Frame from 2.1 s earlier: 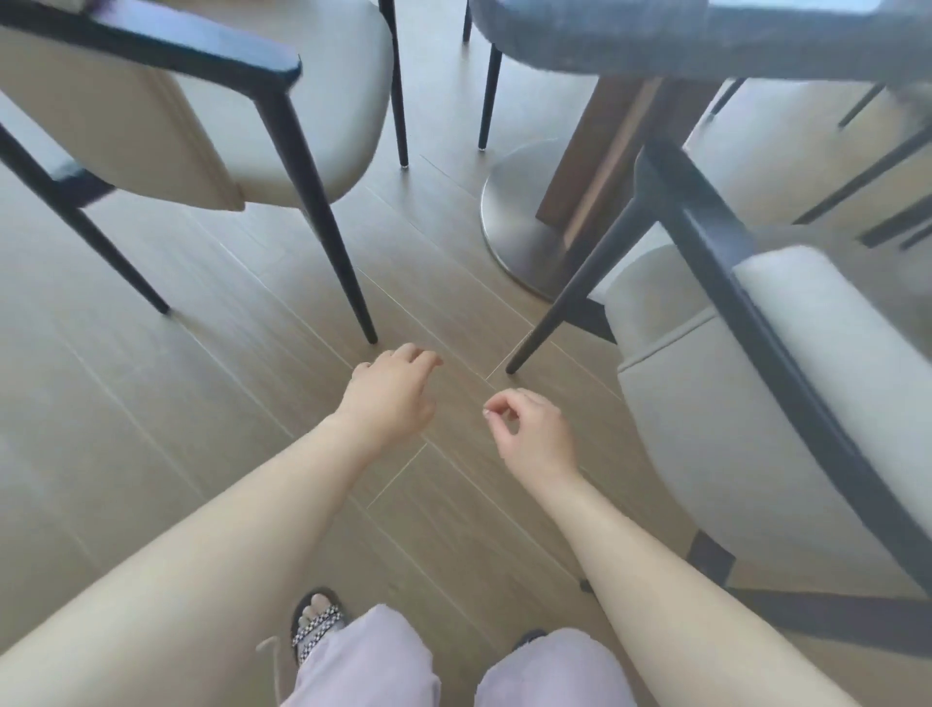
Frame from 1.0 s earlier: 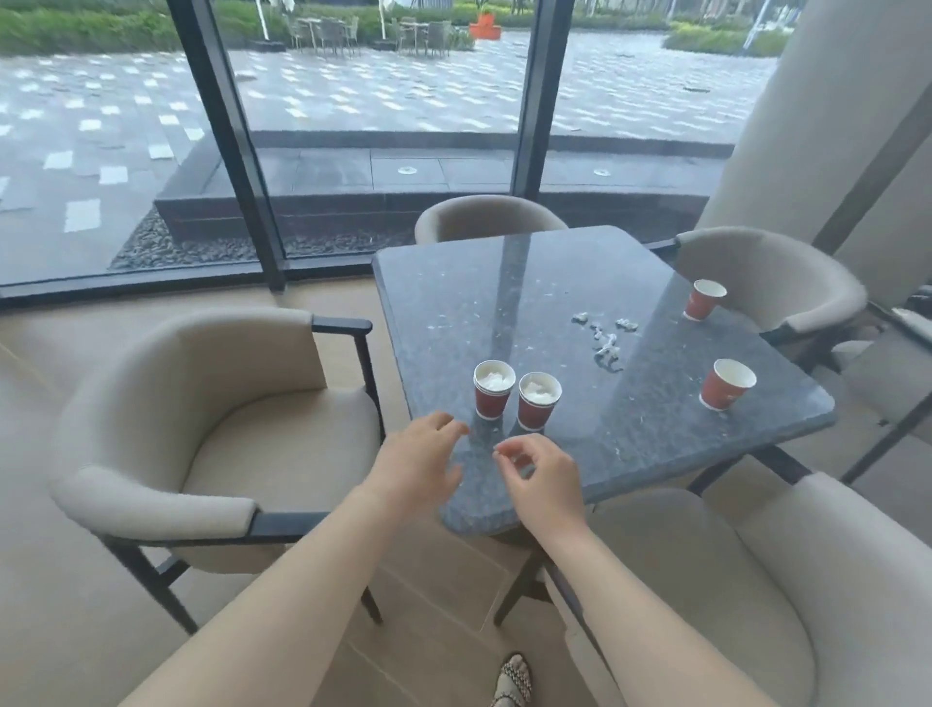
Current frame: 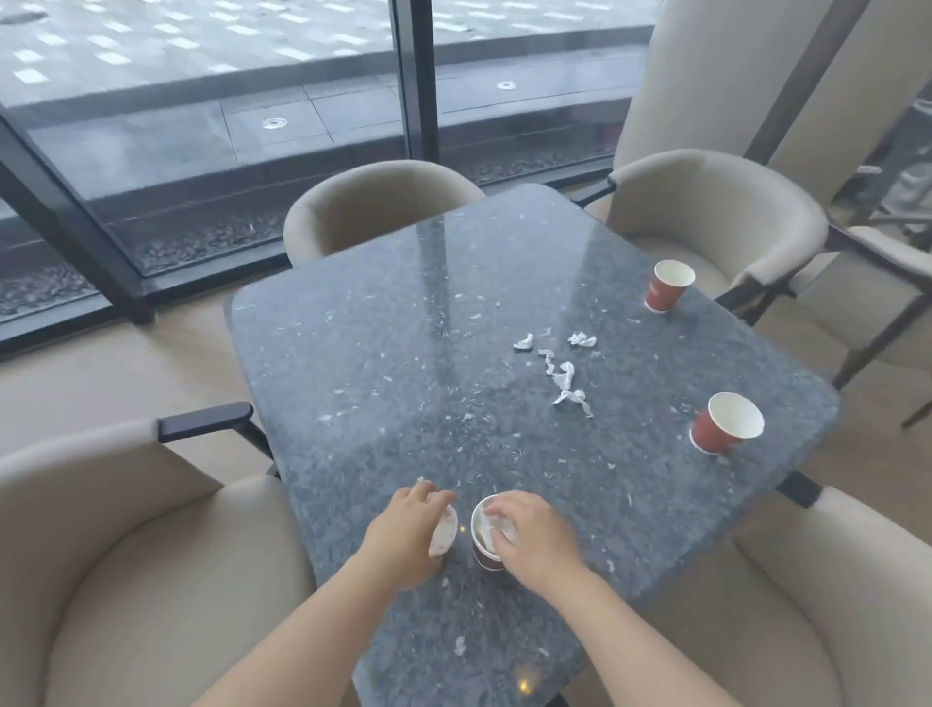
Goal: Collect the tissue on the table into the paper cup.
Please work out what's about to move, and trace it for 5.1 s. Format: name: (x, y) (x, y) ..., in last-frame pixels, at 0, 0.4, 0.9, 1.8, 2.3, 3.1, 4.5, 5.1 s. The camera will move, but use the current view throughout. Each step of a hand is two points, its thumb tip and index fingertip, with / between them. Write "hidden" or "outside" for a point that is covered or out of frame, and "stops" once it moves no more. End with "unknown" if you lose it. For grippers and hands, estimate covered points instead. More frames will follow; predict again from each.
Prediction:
red paper cup filled with tissue: (440, 531) (462, 473) (488, 432) (479, 423) (479, 423) (479, 423) (479, 423) (488, 424)
long twisted white tissue: (565, 385) (565, 385) (565, 385) (565, 385) (559, 379) (537, 354) (551, 394) (520, 438)
left hand: (433, 556)/(453, 492) (458, 487)/(473, 434) (485, 445)/(498, 398) (498, 364)/(491, 353) (512, 395)/(497, 352) (512, 393)/(497, 349) (507, 392)/(509, 383) (502, 439)/(503, 394)
right hand: (494, 527)/(481, 512) (492, 479)/(480, 472) (521, 428)/(515, 425) (553, 395)/(552, 386) (560, 393)/(548, 385) (535, 351)/(534, 337) (553, 388)/(545, 387) (525, 439)/(504, 427)

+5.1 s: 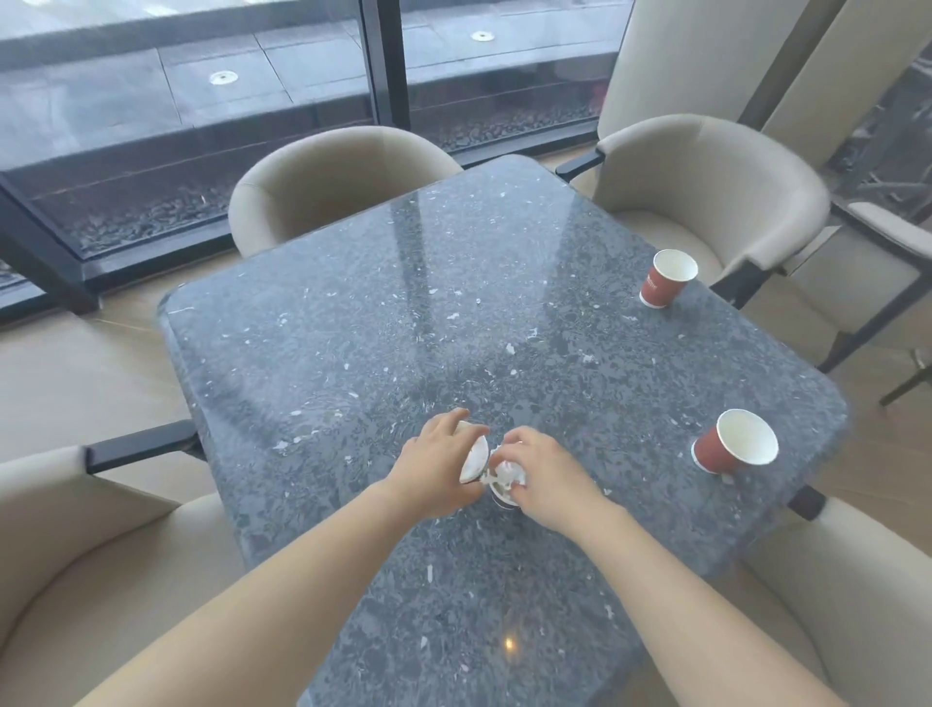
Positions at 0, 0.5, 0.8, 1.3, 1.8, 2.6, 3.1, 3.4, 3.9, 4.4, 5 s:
red paper cup filled with tissue: (469, 459) (472, 460) (471, 459) (461, 458) (455, 454) (455, 454) (458, 457) (467, 453) (469, 465) (469, 481) (479, 483)
red paper cup filled with tissue: (505, 480) (505, 480) (505, 480) (512, 476) (517, 475) (517, 475) (507, 478) (514, 478) (519, 479) (521, 489) (525, 488)
left hand: (485, 481)/(485, 423) (486, 477)/(490, 434) (482, 472)/(487, 429) (458, 481)/(462, 434) (417, 520)/(417, 470) (391, 528)/(395, 482) (452, 482)/(449, 419) (471, 473)/(473, 420) (470, 487)/(478, 425) (469, 502)/(479, 440) (482, 505)/(489, 441)
right hand: (512, 479)/(488, 464) (506, 476)/(496, 440) (508, 455)/(501, 434) (542, 461)/(503, 447) (466, 533)/(443, 527) (446, 504)/(428, 510) (505, 462)/(490, 446) (522, 483)/(513, 461) (516, 502)/(510, 486) (522, 512)/(525, 460) (533, 505)/(519, 490)

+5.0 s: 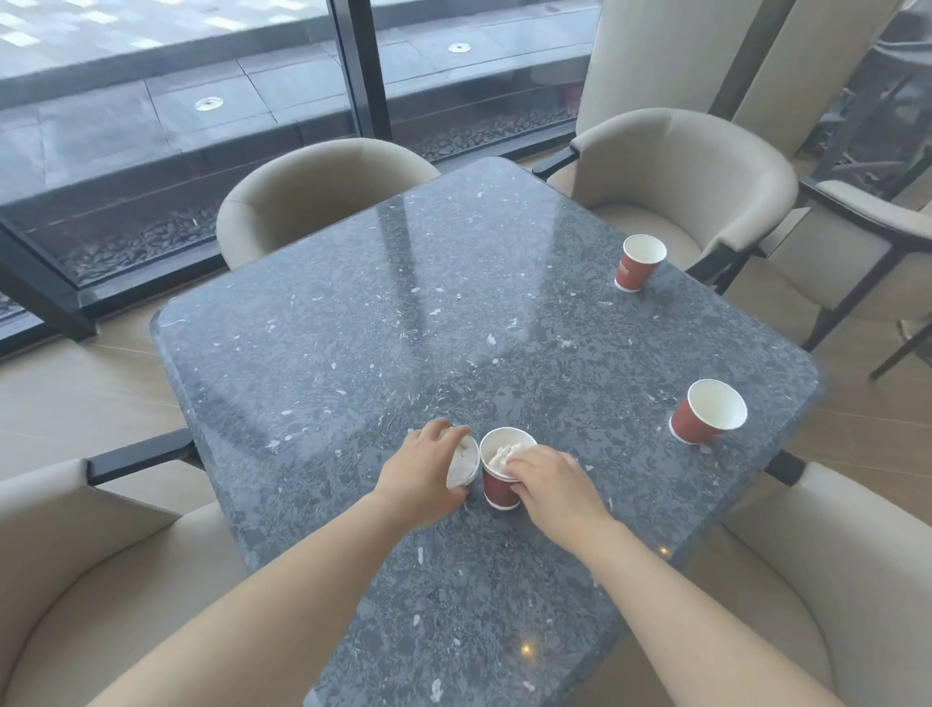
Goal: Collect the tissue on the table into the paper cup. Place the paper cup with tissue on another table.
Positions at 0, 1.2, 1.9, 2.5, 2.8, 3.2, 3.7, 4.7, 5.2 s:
red paper cup filled with tissue: (460, 462) (607, 424) (541, 609) outside outside outside outside outside (925, 240)
red paper cup filled with tissue: (505, 465) (692, 404) (600, 557) outside outside outside outside outside (912, 206)
empty red paper cup: (708, 413) (708, 413) (618, 661) outside hidden hidden outside outside outside
left hand: (464, 483)/(469, 423) (623, 450)/(612, 394) (557, 642)/(546, 550) outside outside outside outside outside (931, 246)/(891, 219)
right hand: (513, 479)/(500, 467) (691, 438)/(683, 422) (613, 612)/(599, 578) outside outside outside outside outside (924, 228)/(910, 223)

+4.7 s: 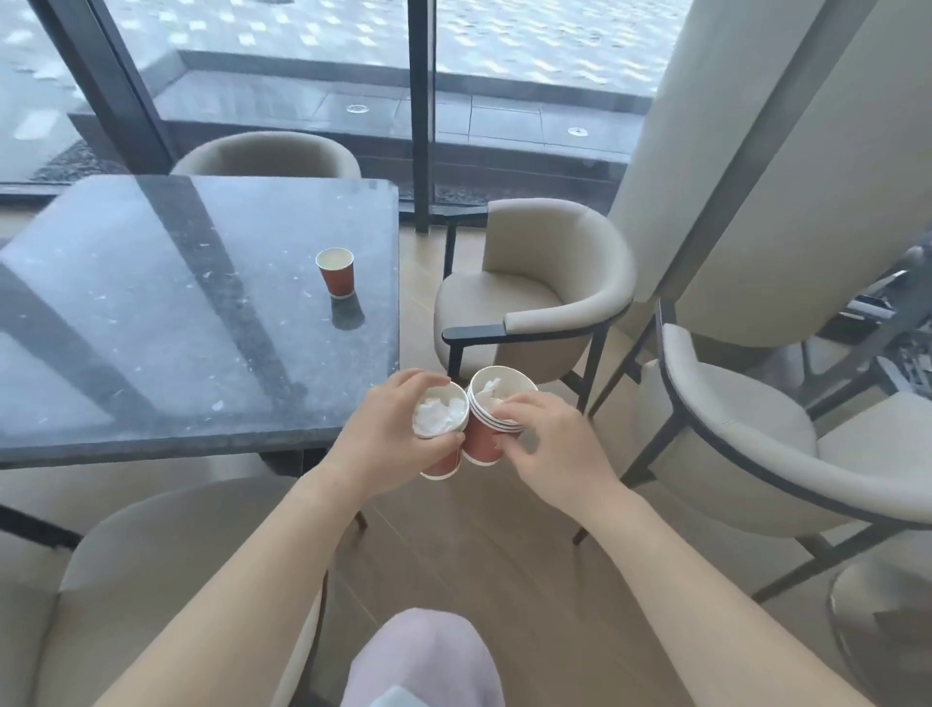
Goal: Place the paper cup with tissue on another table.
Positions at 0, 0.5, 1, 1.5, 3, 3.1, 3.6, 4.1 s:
red paper cup filled with tissue: (438, 424) (389, 302) (340, 302) (325, 284) (315, 272) (316, 269) (374, 270) (494, 278)
red paper cup filled with tissue: (501, 396) (429, 279) (368, 275) (352, 244) (333, 250) (337, 245) (409, 232) (535, 259)
empty red paper cup: (482, 440) (424, 310) (372, 294) (353, 263) hidden hidden hidden hidden
empty red paper cup: (336, 273) (336, 273) (336, 273) (336, 273) (341, 281) (344, 277) (402, 265) (518, 289)
left hand: (462, 434)/(456, 384) (404, 312)/(392, 276) (354, 309)/(338, 285) (336, 289)/(318, 266) (330, 278)/(298, 258) (332, 273)/(298, 255) (383, 277)/(365, 253) (499, 290)/(496, 261)
right hand: (501, 438)/(481, 409) (435, 303)/(420, 292) (383, 291)/(369, 290) (370, 260)/(358, 255) (349, 254)/(342, 259) (354, 251)/(343, 254) (420, 245)/(412, 244) (541, 276)/(533, 269)

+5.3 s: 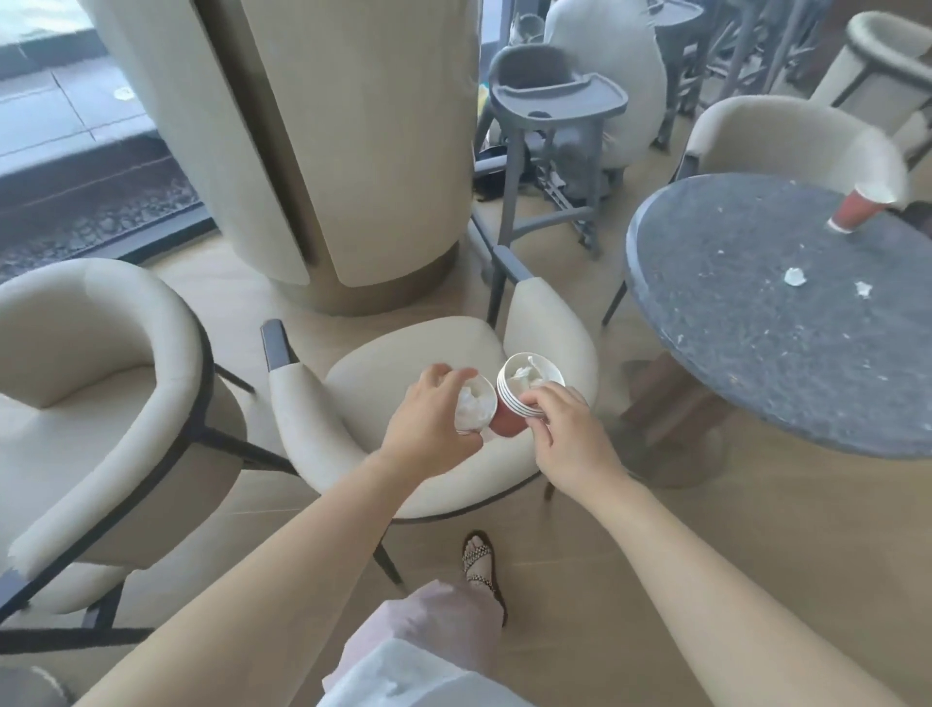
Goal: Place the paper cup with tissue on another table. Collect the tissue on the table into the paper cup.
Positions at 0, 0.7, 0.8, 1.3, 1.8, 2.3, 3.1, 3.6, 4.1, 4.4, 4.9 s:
red paper cup filled with tissue: (472, 405) (733, 315) (778, 326) (918, 349) (910, 317) (903, 293) stops
red paper cup filled with tissue: (529, 382) (796, 319) (846, 331) outside outside outside outside stops
empty red paper cup: (507, 420) (764, 336) (811, 346) outside outside (930, 314) hidden hidden hidden hidden hidden
empty red paper cup: (859, 207) (859, 207) (859, 207) (859, 207) (859, 207) (859, 207) (859, 207) (863, 203) (931, 226) outside (928, 278)
small white tissue scrap: (864, 290) (864, 290) (864, 290) (864, 290) (864, 290) (864, 290) (864, 290) (866, 292) outside outside hidden
left hand: (479, 431)/(474, 369) (733, 337)/(746, 291) (779, 346)/(794, 302) (916, 365)/outside (901, 329)/outside (918, 296)/(924, 277) (867, 219)/(883, 209) (853, 215)/(883, 212) (911, 227)/outside (925, 249)/outside (907, 272)/(928, 287)
right hand: (535, 417)/(523, 409) (793, 338)/(785, 328) (844, 350)/(835, 339) outside outside outside (894, 263)/(894, 262) (867, 289)/(866, 290) outside outside outside

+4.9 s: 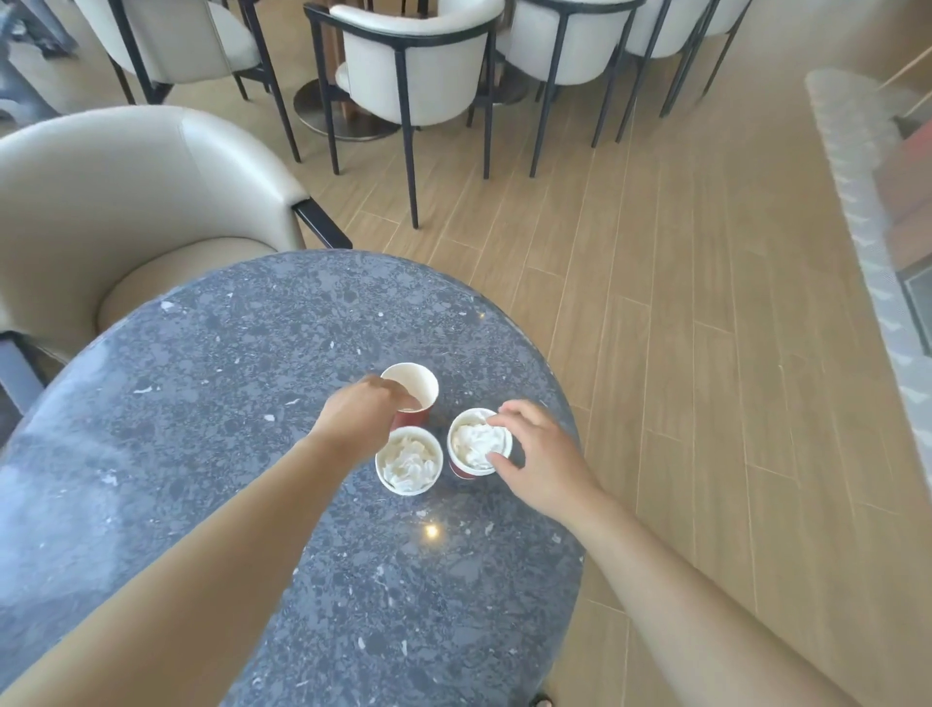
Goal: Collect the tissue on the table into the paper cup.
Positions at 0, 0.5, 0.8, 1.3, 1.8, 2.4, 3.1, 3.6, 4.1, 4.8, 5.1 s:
red paper cup filled with tissue: (409, 461) (409, 461) (409, 461) (409, 461) (409, 461) (409, 461) (409, 461) (409, 461) (414, 461) (419, 420) (400, 376)
red paper cup filled with tissue: (478, 443) (478, 443) (478, 443) (478, 443) (478, 443) (478, 443) (478, 443) (478, 443) (474, 450) (475, 424) (474, 402)
empty red paper cup: (409, 392) (396, 402) (396, 402) (396, 402) (396, 402) (407, 407) (415, 364) (408, 376) (411, 399) stops
white tissue wad: (304, 497) (304, 497) (312, 501) (376, 385) (467, 407) (467, 407) (472, 414) (464, 403) (473, 437) hidden hidden
left hand: (389, 405)/(419, 395) (322, 451)/(344, 418) (305, 506)/(330, 476) (377, 382)/(392, 370) (414, 449)/(417, 420) (428, 411)/(426, 385) (416, 382)/(413, 359) (422, 406)/(409, 359) (428, 476)/(422, 412) (434, 456)/(420, 370) (431, 403)/(393, 325)
right hand: (488, 449)/(485, 416) (427, 437)/(423, 407) (420, 434)/(415, 407) (457, 435)/(448, 411) (460, 448)/(460, 419) (480, 412)/(475, 395) (472, 408)/(467, 407) (467, 399)/(467, 396) (470, 456)/(451, 413) (466, 451)/(458, 386) (463, 427)/(458, 361)

